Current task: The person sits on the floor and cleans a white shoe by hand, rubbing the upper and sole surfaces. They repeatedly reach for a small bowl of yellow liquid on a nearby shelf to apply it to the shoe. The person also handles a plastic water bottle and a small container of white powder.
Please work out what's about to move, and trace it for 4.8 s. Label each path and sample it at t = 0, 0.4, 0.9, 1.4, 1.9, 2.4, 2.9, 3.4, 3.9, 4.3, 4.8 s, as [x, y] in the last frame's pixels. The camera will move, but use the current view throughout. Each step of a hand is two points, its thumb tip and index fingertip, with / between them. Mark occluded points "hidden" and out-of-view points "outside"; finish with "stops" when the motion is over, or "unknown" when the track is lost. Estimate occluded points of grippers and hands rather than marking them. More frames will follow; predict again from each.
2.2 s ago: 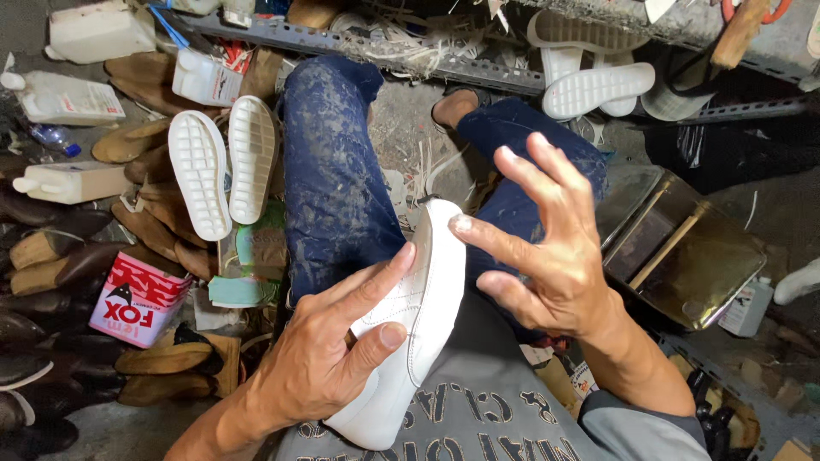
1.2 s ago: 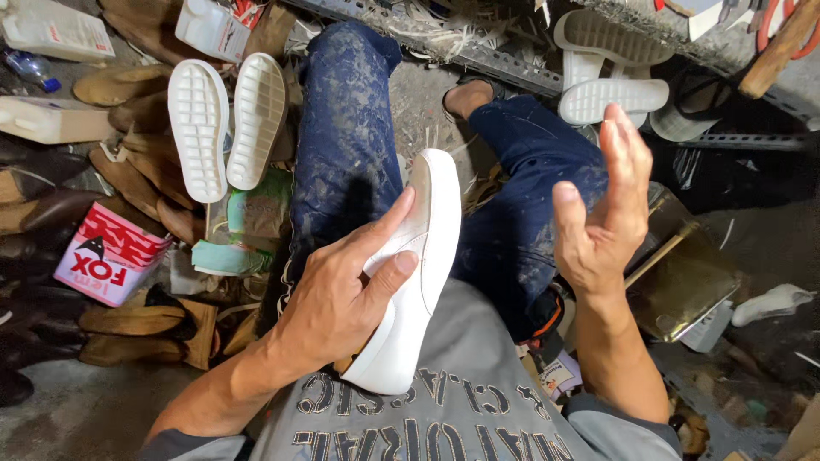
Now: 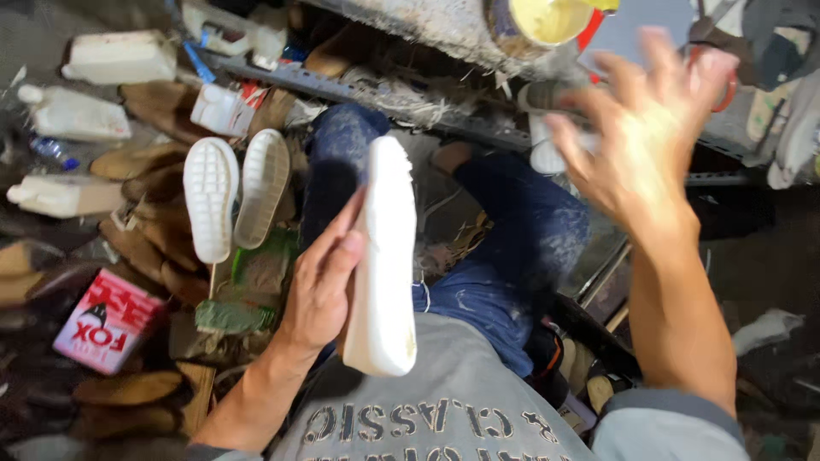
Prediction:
white shoe on a wooden last: [383, 259] [442, 299] [462, 317] [459, 315] [451, 313] [451, 299] [448, 291] [440, 291] [433, 308] [434, 313] [430, 307]
left hand: [355, 242]/[365, 196] [429, 291]/[433, 234] [450, 313]/[454, 258] [449, 315]/[454, 261] [440, 307]/[446, 254] [438, 290]/[444, 242] [439, 276]/[442, 231] [434, 264]/[439, 228] [430, 262]/[443, 253] [432, 269]/[445, 264] [427, 263]/[441, 264]
right hand: [554, 131]/[569, 106] [476, 387]/[467, 326] [500, 390]/[484, 342] [493, 398]/[480, 349] [483, 415]/[462, 371] [482, 429]/[460, 390] [469, 421]/[460, 399] [460, 411]/[466, 403] [484, 401]/[462, 364] [483, 409]/[456, 362] [481, 393]/[451, 341]

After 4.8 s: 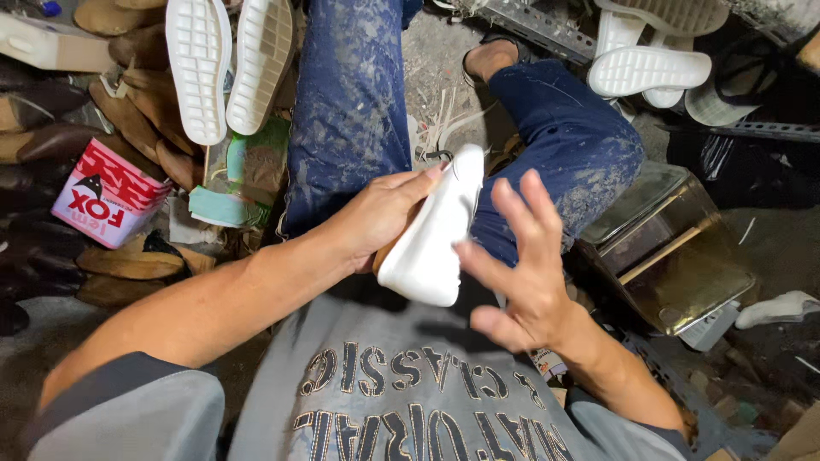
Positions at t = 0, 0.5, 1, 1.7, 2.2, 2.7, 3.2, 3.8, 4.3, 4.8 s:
white shoe on a wooden last: [436, 230] [455, 205] [452, 219] [462, 193] [410, 141] [421, 156] [449, 254] [454, 227] [444, 204] [444, 202]
left hand: [439, 179]/[456, 183] [442, 192]/[455, 134] [439, 214]/[456, 155] [409, 142]/[486, 110] [368, 92]/[417, 99] [376, 196]/[377, 118] [405, 308]/[405, 213] [412, 277]/[410, 190] [416, 224]/[408, 148] [430, 171]/[442, 144]
right hand: [479, 333]/[454, 270] [488, 359]/[454, 299] [509, 304]/[484, 234] [627, 21]/outside outside [663, 183]/[699, 108] [530, 342]/[532, 288] [492, 334]/[493, 293] [517, 260]/[531, 195] [498, 227]/[513, 180]

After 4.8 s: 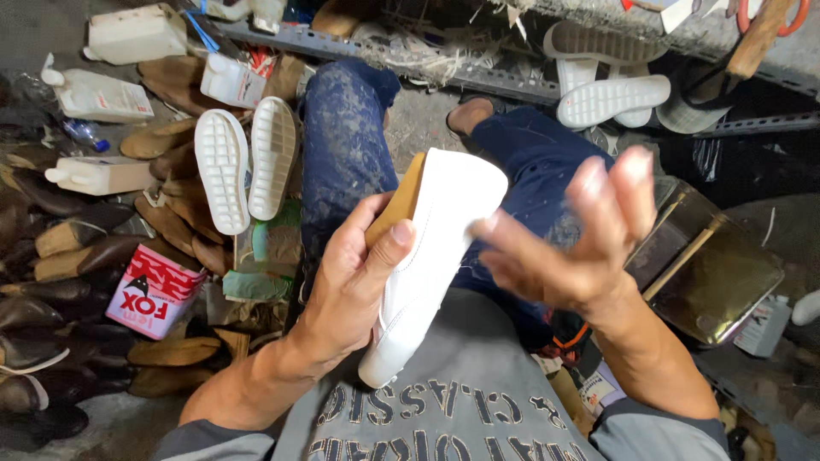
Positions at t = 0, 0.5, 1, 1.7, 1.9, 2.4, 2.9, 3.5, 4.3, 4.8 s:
white shoe on a wooden last: [425, 256] [416, 250] [371, 225] [396, 229] [414, 249] [419, 250] [414, 249] [414, 255] [413, 257] [410, 262]
left hand: [405, 236]/[419, 209] [394, 216]/[411, 198] [341, 201]/[372, 175] [370, 224]/[387, 162] [394, 250]/[405, 186] [400, 259]/[396, 187] [393, 258]/[392, 187] [395, 266]/[391, 190] [393, 290]/[381, 194] [387, 304]/[375, 202]
right hand: [475, 269]/[477, 230] [450, 291]/[439, 250] [532, 19]/outside [488, 235]/[486, 180] [446, 300]/[438, 242] [455, 330]/[437, 275] [465, 290]/[453, 232] [483, 266]/[465, 205] [508, 267]/[486, 206] [522, 282]/[489, 220]

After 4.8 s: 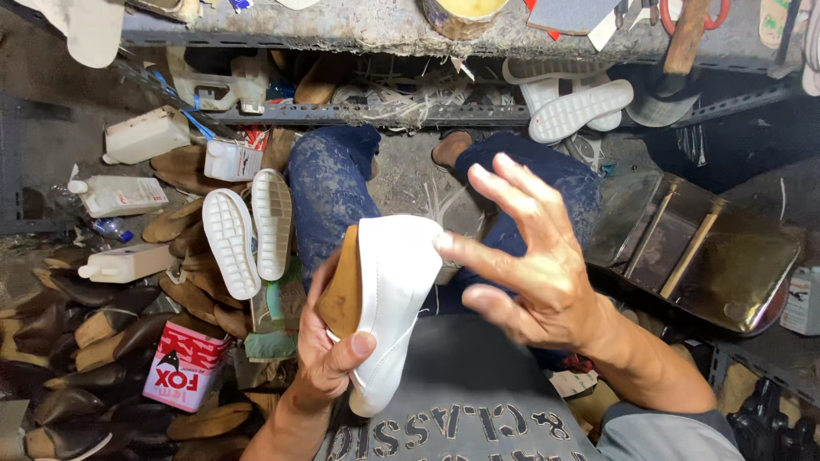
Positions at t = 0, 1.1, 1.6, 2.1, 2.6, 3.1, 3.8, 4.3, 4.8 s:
white shoe on a wooden last: [388, 301] [380, 291] [352, 236] [341, 244] [340, 248] [388, 295] [420, 314] [414, 303] [410, 290]
left hand: [368, 344]/[351, 250] [361, 300]/[362, 237] [318, 237]/[345, 203] [299, 243]/[343, 212] [298, 258]/[345, 227] [356, 309]/[371, 250] [393, 339]/[399, 265] [386, 323]/[393, 262] [388, 311]/[389, 253]
right hand: [475, 305]/[440, 253] [438, 306]/[402, 306] [429, 316]/[419, 239] [462, 60]/outside [480, 83]/[491, 38] [439, 380]/[423, 312] [460, 383]/[436, 328] [474, 384]/[445, 329] [458, 414]/[435, 370]

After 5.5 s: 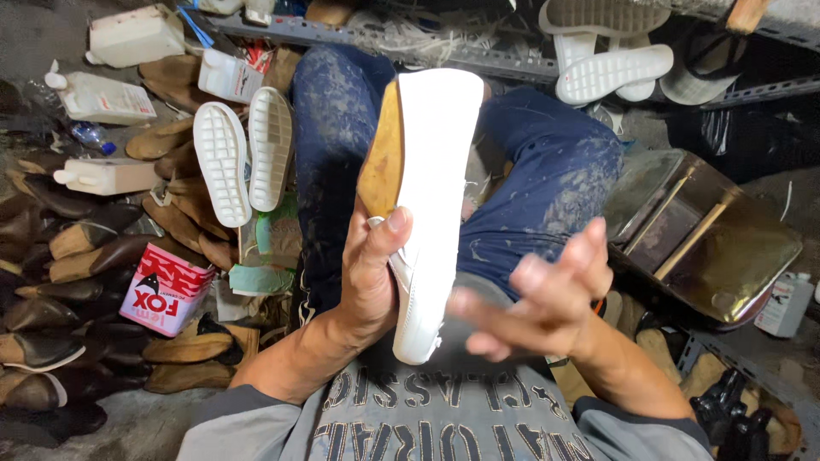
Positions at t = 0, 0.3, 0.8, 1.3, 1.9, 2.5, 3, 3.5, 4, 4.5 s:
white shoe on a wooden last: [425, 213] [424, 216] [427, 217] [419, 211] [417, 216] [425, 232] [430, 236] stops
left hand: [405, 224]/[412, 171] [408, 222]/[408, 163] [410, 217]/[396, 148] [403, 199]/[390, 151] [403, 191]/[394, 161] [408, 196]/[417, 198] [410, 198]/[418, 204] [412, 199]/[417, 205] [408, 199]/[413, 209] [408, 199]/[411, 202]
right hand: [482, 352]/[454, 305] [474, 355]/[442, 310] [472, 321]/[449, 267] [467, 322]/[447, 272] [467, 321]/[444, 267] [463, 325]/[443, 292] [458, 318]/[448, 277] [448, 301]/[441, 294] [450, 310]/[435, 305] [452, 306]/[443, 299]

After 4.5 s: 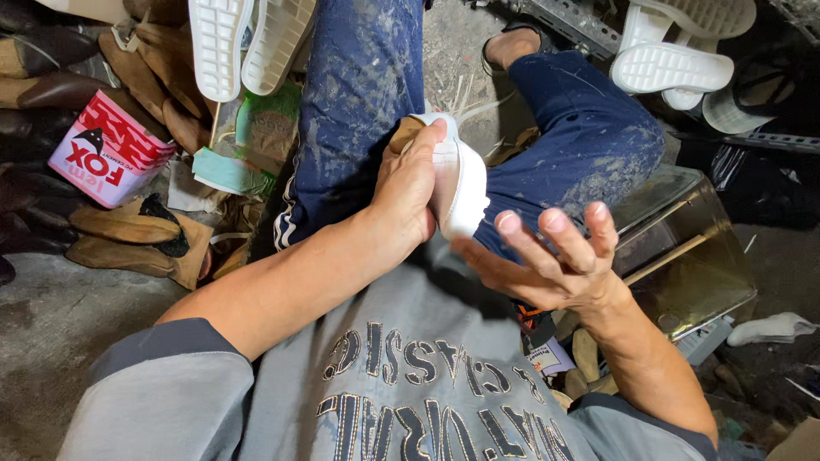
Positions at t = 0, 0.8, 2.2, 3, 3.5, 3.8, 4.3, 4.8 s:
white shoe on a wooden last: [455, 177] [456, 177] [499, 159] [439, 92] [421, 86] [407, 85] [416, 110] [410, 116]
left hand: [442, 130]/[443, 134] [454, 135]/[439, 121] [489, 112]/[464, 136] [415, 47]/[471, 78] [392, 34]/[457, 73] [374, 35]/[447, 72] [384, 65]/[456, 90] [376, 78]/[444, 98]
right hand: [462, 259]/[462, 249] [514, 253]/[495, 200] [528, 227]/[545, 181] outside outside outside [577, 107]/outside [474, 151]/[484, 63]

